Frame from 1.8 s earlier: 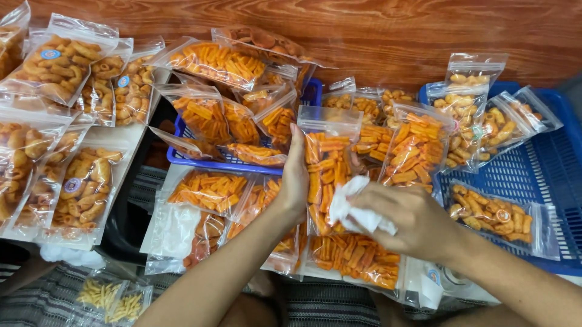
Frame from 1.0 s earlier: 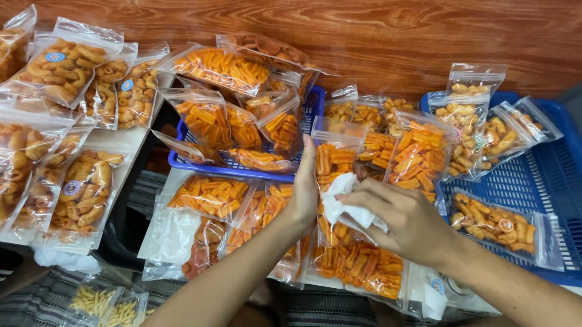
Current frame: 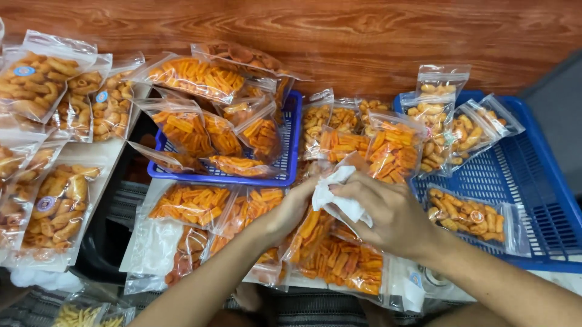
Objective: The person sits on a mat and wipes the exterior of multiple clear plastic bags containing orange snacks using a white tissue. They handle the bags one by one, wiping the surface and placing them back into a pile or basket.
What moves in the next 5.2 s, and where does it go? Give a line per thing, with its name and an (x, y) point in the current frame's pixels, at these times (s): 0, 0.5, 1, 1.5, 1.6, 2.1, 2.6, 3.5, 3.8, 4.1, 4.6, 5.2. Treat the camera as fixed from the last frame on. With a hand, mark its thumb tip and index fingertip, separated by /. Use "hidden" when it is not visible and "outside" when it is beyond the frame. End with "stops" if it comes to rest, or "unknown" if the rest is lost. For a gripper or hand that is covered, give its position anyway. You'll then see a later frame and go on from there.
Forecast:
white tissue: (336, 194) (349, 196) (357, 180) (342, 201) (350, 185) (332, 216) (347, 183) (327, 217) (322, 226) (320, 219) (336, 227) (331, 220)
clear bag of orange snack sticks: (318, 213) (315, 196) (318, 191) (314, 207) (316, 202) (323, 193) (322, 194) (334, 175) (330, 178) (326, 175) (320, 174) (329, 180)
left hand: (330, 173)/(347, 174) (333, 174)/(316, 166) (336, 182)/(333, 155) (319, 191)/(328, 169) (324, 184)/(332, 173) (301, 155)/(314, 147) (312, 155)/(314, 152) (315, 145)/(330, 147) (308, 146)/(310, 142) (302, 144)/(302, 141) (289, 141)/(288, 135) (299, 152)/(314, 153)
right hand: (336, 208)/(333, 193) (350, 206)/(341, 189) (353, 191)/(346, 177) (342, 214)/(332, 201) (347, 199)/(337, 184) (350, 222)/(325, 214) (341, 199)/(339, 184) (337, 227)/(319, 212) (337, 224)/(317, 224) (334, 228)/(314, 218) (355, 238)/(329, 223) (343, 230)/(327, 215)

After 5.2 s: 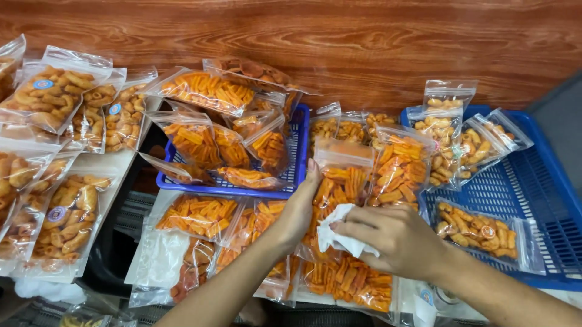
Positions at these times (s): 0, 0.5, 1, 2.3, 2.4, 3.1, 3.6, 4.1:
white tissue: (340, 233) (358, 198) (324, 237) (336, 215) (340, 209) (346, 215) (356, 194) (356, 196)
clear bag of orange snack sticks: (337, 193) (335, 213) (324, 207) (325, 204) (324, 209) (329, 180) (343, 170) (344, 165)
left hand: (308, 164)/(322, 165) (330, 172)/(335, 172) (304, 170)/(310, 172) (313, 172)/(324, 167) (308, 167)/(316, 166) (310, 143)/(308, 141) (330, 133)/(326, 132) (329, 140)/(343, 154)
right hand: (352, 243)/(336, 228) (357, 213)/(348, 199) (331, 249)/(323, 238) (341, 227)/(326, 213) (338, 225)/(334, 211) (352, 231)/(340, 216) (364, 213)/(354, 196) (364, 214)/(353, 197)

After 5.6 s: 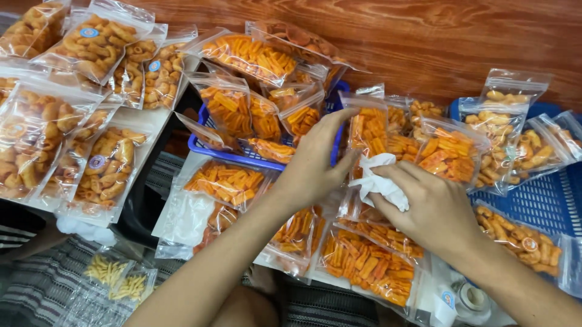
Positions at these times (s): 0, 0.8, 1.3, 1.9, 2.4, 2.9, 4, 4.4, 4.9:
white tissue: (378, 182) (360, 185) (364, 176) (385, 171) (367, 211) (380, 192) (385, 211) (387, 222) (390, 213)
clear bag of orange snack sticks: (367, 144) (342, 215) stops
clear bag of orange snack sticks: (271, 151) (291, 148) (343, 137) (353, 174) (376, 183) (367, 180) (375, 166) (375, 173) (395, 169)
left hand: (358, 153)/(359, 110) (319, 151)/(307, 146) (337, 130)/(353, 107) (323, 123)/(362, 136) (370, 134)/(376, 150) (363, 131)/(383, 139) (363, 153)/(374, 134) (379, 165)/(385, 150) (403, 172)/(382, 145)
right hand: (375, 196)/(374, 174) (356, 201)/(357, 176) (355, 183)/(355, 164) (386, 185)/(382, 156) (376, 221)/(360, 208) (389, 216)/(372, 184) (383, 224)/(378, 203) (387, 230)/(378, 212) (393, 224)/(384, 207)

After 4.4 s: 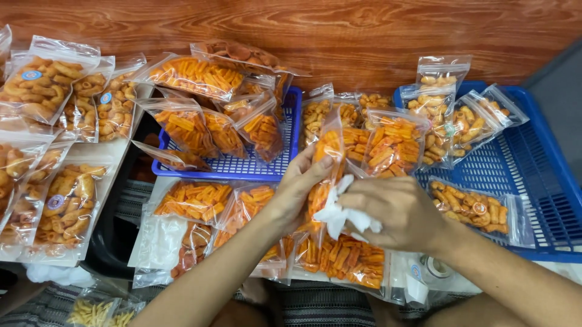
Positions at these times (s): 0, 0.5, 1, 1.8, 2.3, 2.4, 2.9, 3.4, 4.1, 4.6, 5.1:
white tissue: (342, 211) (342, 202) (359, 163) (343, 174) (339, 201) (347, 169) (343, 171) (345, 182) (350, 178) (367, 165) (370, 171)
clear bag of orange snack sticks: (327, 168) (343, 160) (333, 185) (342, 171) (351, 165) (349, 173) (343, 170) (318, 144) (327, 146) (382, 115) (390, 102)
left hand: (327, 160)/(335, 145) (347, 163)/(327, 141) (321, 154)/(328, 134) (320, 151)/(320, 123) (320, 150)/(321, 136) (316, 147)/(323, 133) (303, 145)/(311, 131) (311, 143)/(305, 137) (323, 156)/(314, 133) (338, 126)/(330, 99) (346, 120)/(330, 77)
right hand: (344, 218)/(333, 203) (346, 212)/(336, 198) (361, 174)/(356, 149) (344, 196)/(332, 166) (354, 218)/(328, 185) (355, 191)/(338, 159) (349, 194)/(333, 168) (349, 193)/(331, 170) (348, 193)/(333, 161) (356, 191)/(360, 133) (366, 177)/(355, 148)

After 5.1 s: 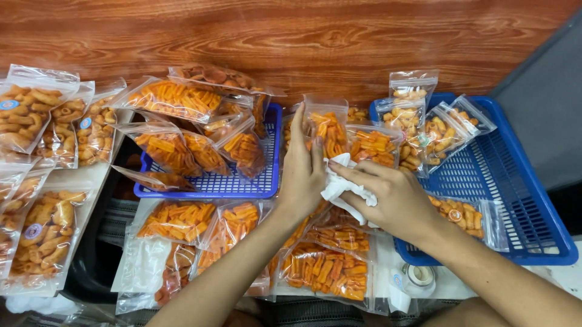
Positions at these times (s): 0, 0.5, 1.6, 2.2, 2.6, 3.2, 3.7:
white tissue: (345, 185) (340, 186) (329, 186) (335, 178) (339, 177) (284, 211) (290, 219)
clear bag of orange snack sticks: (326, 141) (321, 150) (289, 158) stops
clear bag of orange snack sticks: (243, 149) (243, 149) (262, 150) (270, 163) (284, 177) (284, 185) (286, 195)
left hand: (319, 138)/(301, 97) (312, 148)/(319, 125) (271, 166)/(254, 152) (266, 157)/(249, 153) (274, 157)/(273, 143) (248, 156)/(304, 163) (250, 168)/(296, 170)
right hand: (342, 191)/(330, 164) (340, 190)/(331, 168) (329, 190)/(325, 175) (336, 175)/(327, 160) (341, 176)/(334, 155) (299, 232)/(277, 211) (317, 221)/(293, 220)

